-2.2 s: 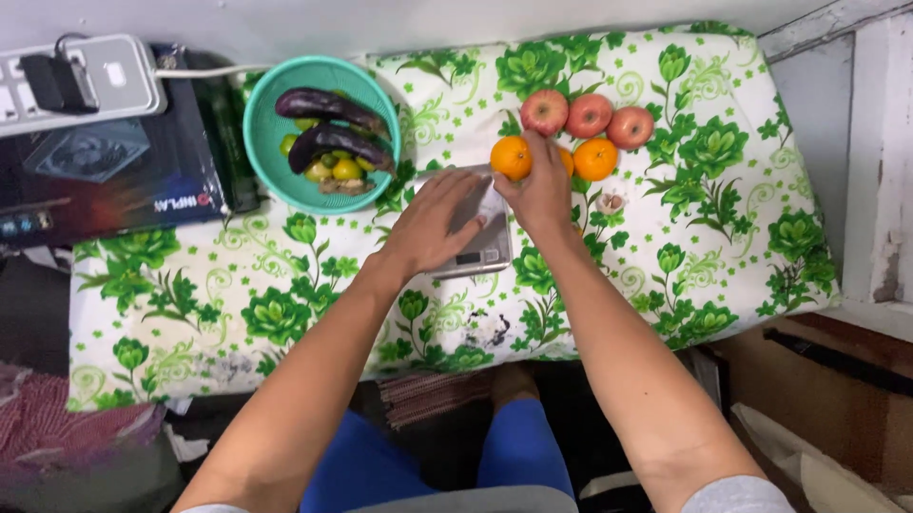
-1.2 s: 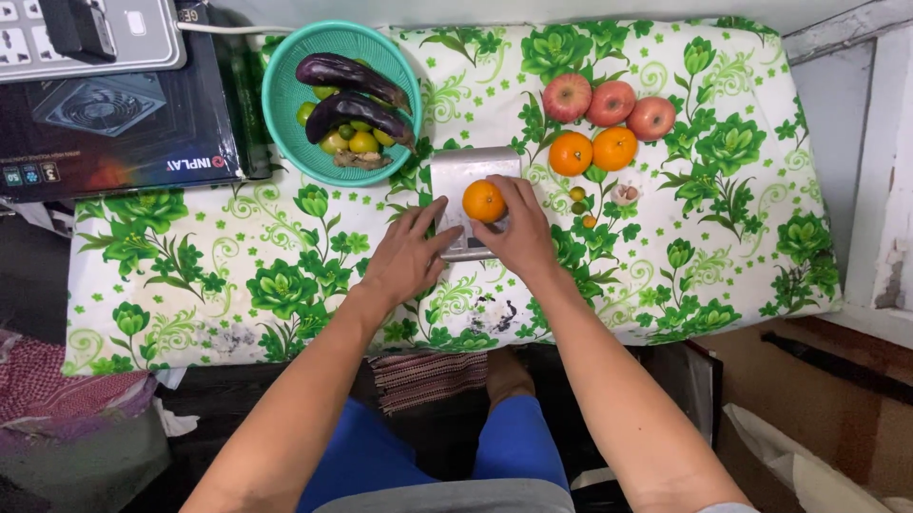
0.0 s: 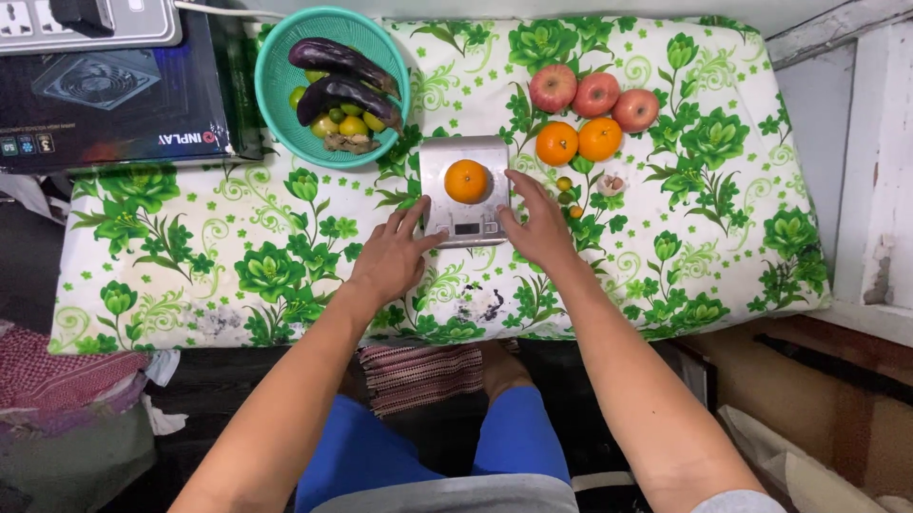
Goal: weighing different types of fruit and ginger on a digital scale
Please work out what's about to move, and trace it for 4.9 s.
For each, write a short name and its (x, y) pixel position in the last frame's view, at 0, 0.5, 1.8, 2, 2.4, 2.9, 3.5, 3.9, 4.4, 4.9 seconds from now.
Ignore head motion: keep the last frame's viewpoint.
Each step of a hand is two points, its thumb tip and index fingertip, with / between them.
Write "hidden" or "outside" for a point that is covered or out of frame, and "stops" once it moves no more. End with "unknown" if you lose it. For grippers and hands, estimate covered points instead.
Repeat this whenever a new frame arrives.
orange: (465, 181) (465, 181) (465, 181) (465, 181) (465, 181) (475, 158) (469, 66) (451, 68) stops
orange: (556, 143) (556, 143) (556, 143) (556, 143) (556, 143) (556, 143) (556, 143) (556, 143) (562, 151) (548, 167)
left hand: (418, 263)/(442, 235) (416, 261)/(445, 234) (417, 264)/(446, 234) (417, 265)/(445, 234) (432, 235)/(440, 187) (469, 187)/(454, 142) (472, 84)/(440, 57) (487, 110)/(452, 64) (549, 187)/(540, 140) (550, 179)/(538, 152)
right hand: (502, 209)/(508, 171) (503, 217)/(506, 176) (508, 216)/(510, 170) (507, 217)/(509, 172) (477, 209)/(493, 159) (469, 182)/(485, 133) (470, 91)/(482, 32) (480, 100)/(502, 41) (557, 161)/(577, 121) (549, 190)/(561, 140)

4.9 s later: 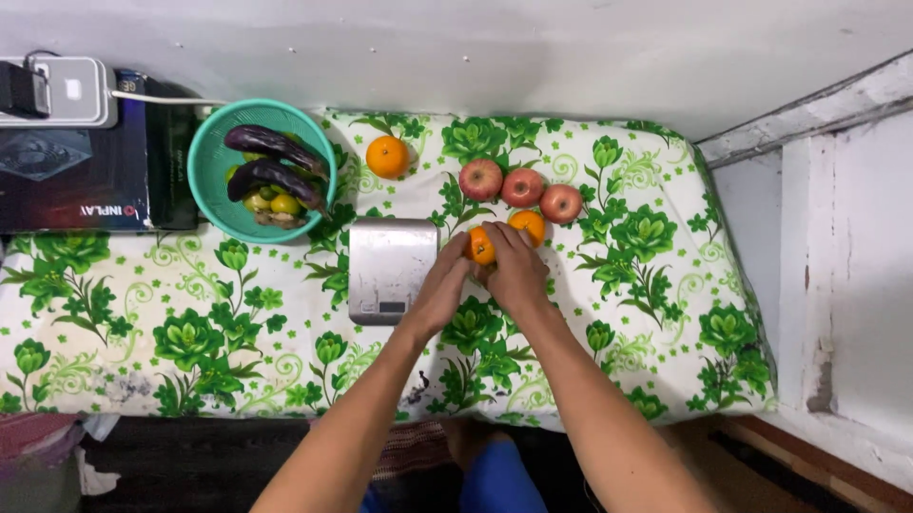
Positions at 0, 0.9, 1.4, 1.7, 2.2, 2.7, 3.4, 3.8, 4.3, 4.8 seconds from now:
orange: (482, 245) (385, 257) (393, 263) (389, 263) (389, 263) (389, 263) (389, 263) (389, 263) (387, 272) (405, 250)
left hand: (468, 263)/(466, 234) (348, 280)/(362, 243) (335, 308)/(360, 275) (341, 338)/(357, 306) (326, 343)/(356, 306) (330, 346)/(357, 302) (331, 343)/(357, 300) (334, 339)/(358, 297) (364, 315)/(360, 265) (397, 278)/(383, 234)
right hand: (476, 270)/(487, 224) (375, 282)/(385, 237) (389, 295)/(406, 246) (404, 316)/(418, 276) (412, 329)/(419, 272) (415, 323)/(420, 270) (417, 322)/(421, 269) (419, 318)/(422, 265) (391, 302)/(403, 257) (399, 271)/(413, 226)

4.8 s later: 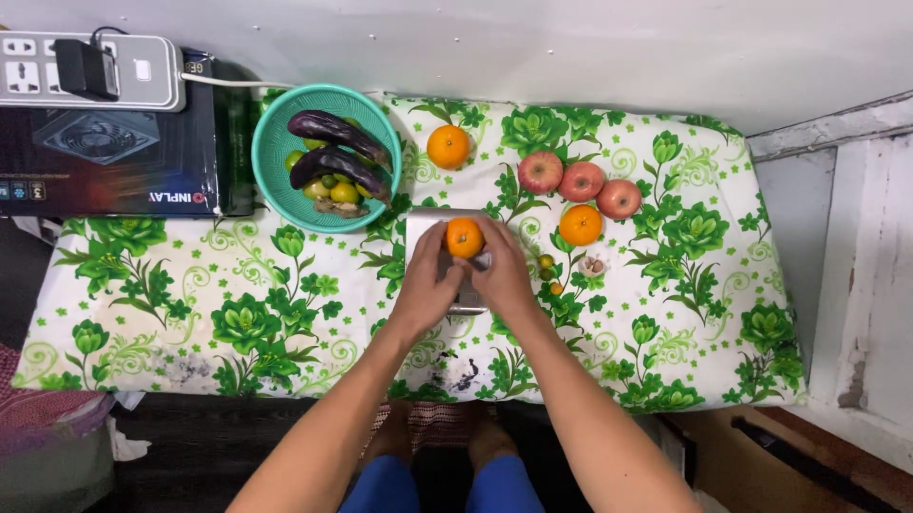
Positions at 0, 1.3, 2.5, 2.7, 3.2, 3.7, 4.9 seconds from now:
orange: (448, 147) (458, 131) (426, 141) stops
orange: (464, 238) (489, 139) (468, 149) stops
orange: (579, 225) (579, 225) (565, 230) (548, 230) (450, 246) (433, 251) (432, 252)
left hand: (457, 266)/(442, 221) (455, 163)/(453, 103) (549, 256)/(541, 224) (532, 259)/(526, 225) (426, 287)/(428, 245) (400, 297)/(407, 253) (400, 299)/(388, 268)
right hand: (457, 259)/(474, 214) (488, 168)/(504, 116) (552, 251)/(584, 216) (535, 252)/(563, 217) (442, 270)/(466, 227) (424, 278)/(447, 232) (480, 328)/(500, 264)

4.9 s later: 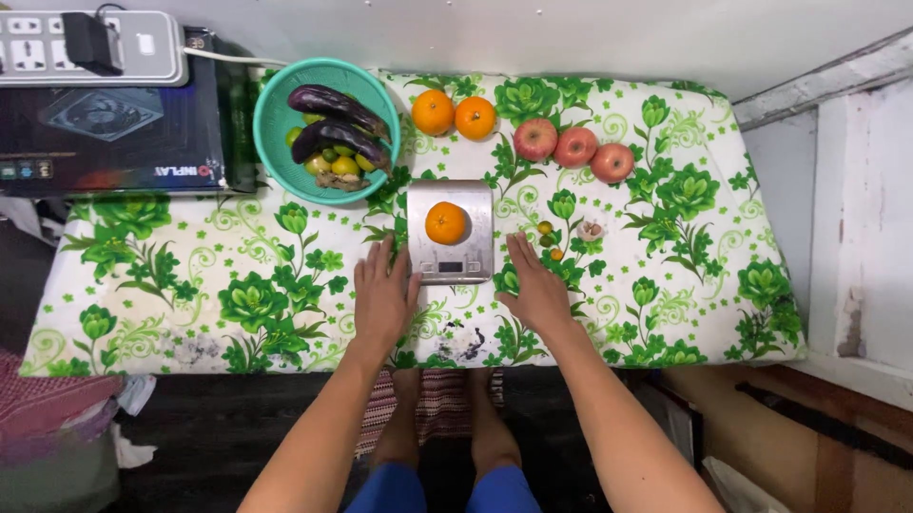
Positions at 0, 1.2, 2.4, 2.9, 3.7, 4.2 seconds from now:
left hand: (417, 275)/(403, 246) (422, 315)/(404, 260) (421, 313)/(403, 258) (424, 313)/(405, 259) (429, 252)/(425, 219) (435, 233)/(434, 203)
right hand: (498, 299)/(512, 235) (498, 303)/(502, 244) (496, 302)/(501, 243) (498, 301)/(502, 242) (501, 274)/(511, 238) (459, 236)/(464, 193)

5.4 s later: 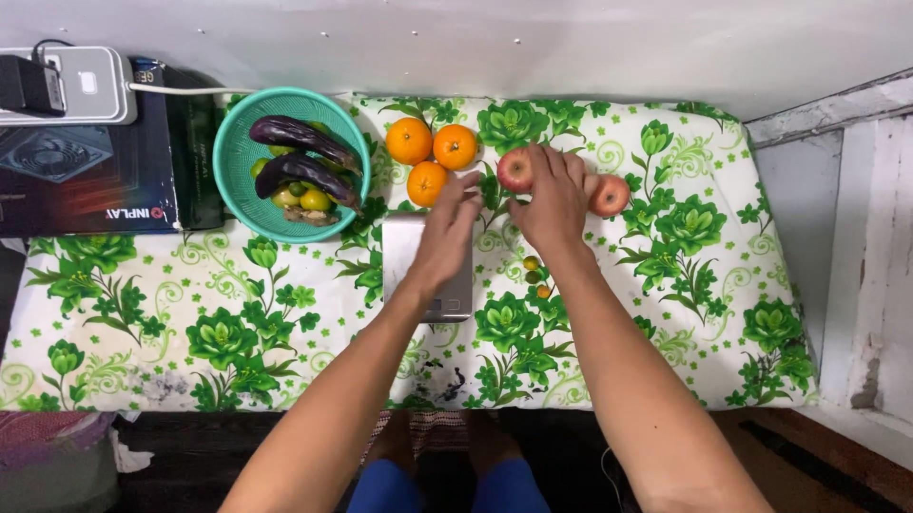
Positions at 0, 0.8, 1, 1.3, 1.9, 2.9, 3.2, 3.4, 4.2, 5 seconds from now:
red apple: (518, 170) (427, 246) (423, 252) (421, 250) (434, 246) stops
left hand: (476, 201)/(478, 175) (395, 262)/(403, 234) (391, 268)/(396, 238) (385, 273)/(393, 242) (386, 298)/(366, 259) (340, 428)/(324, 353) (318, 477)/(298, 391) outside/(288, 409) outside/(267, 419) outside/(290, 417)
right hand: (513, 202)/(532, 145) (426, 275)/(436, 225) (419, 280)/(428, 232) (412, 284)/(421, 232) (426, 296)/(442, 240) (468, 420)/(494, 358) (483, 450)/(512, 383) (492, 476)/(527, 404) outside/(530, 448) outside/(522, 446)

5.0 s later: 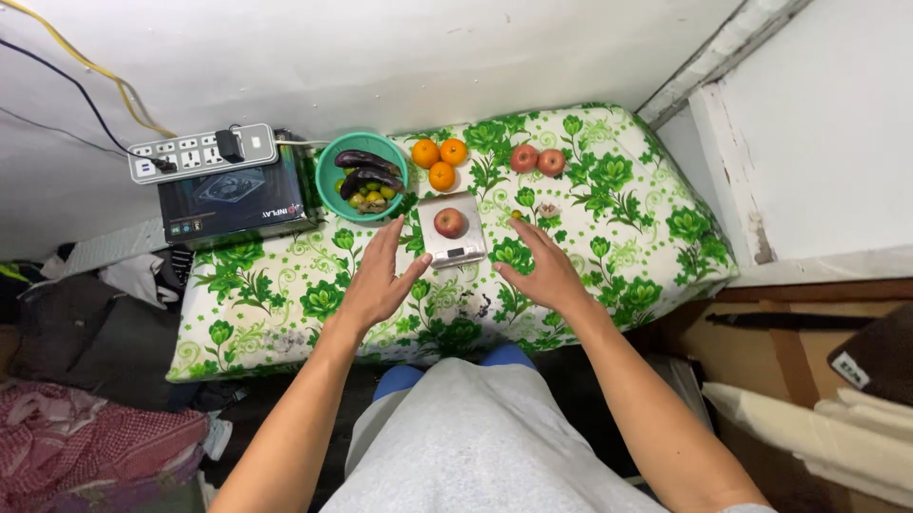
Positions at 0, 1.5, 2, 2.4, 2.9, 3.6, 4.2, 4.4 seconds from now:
red apple: (449, 222) (449, 222) (445, 225) (456, 212) (480, 162) (471, 156) stops
red apple: (524, 158) (524, 158) (524, 158) (524, 158) (524, 158) (514, 165) (459, 206) (442, 217)
left hand: (427, 259)/(399, 217) (445, 229)/(419, 203) (444, 222)/(425, 203) (452, 207)/(441, 188) (489, 149)/(473, 143) (464, 161)/(464, 152) (427, 230)/(412, 208) (424, 245)/(402, 216)
right hand: (496, 268)/(510, 218) (462, 240)/(475, 202) (445, 227)/(453, 194) (451, 211)/(455, 181) (479, 152)/(481, 148) (510, 177)/(513, 143) (457, 216)/(458, 184) (440, 227)/(438, 196)

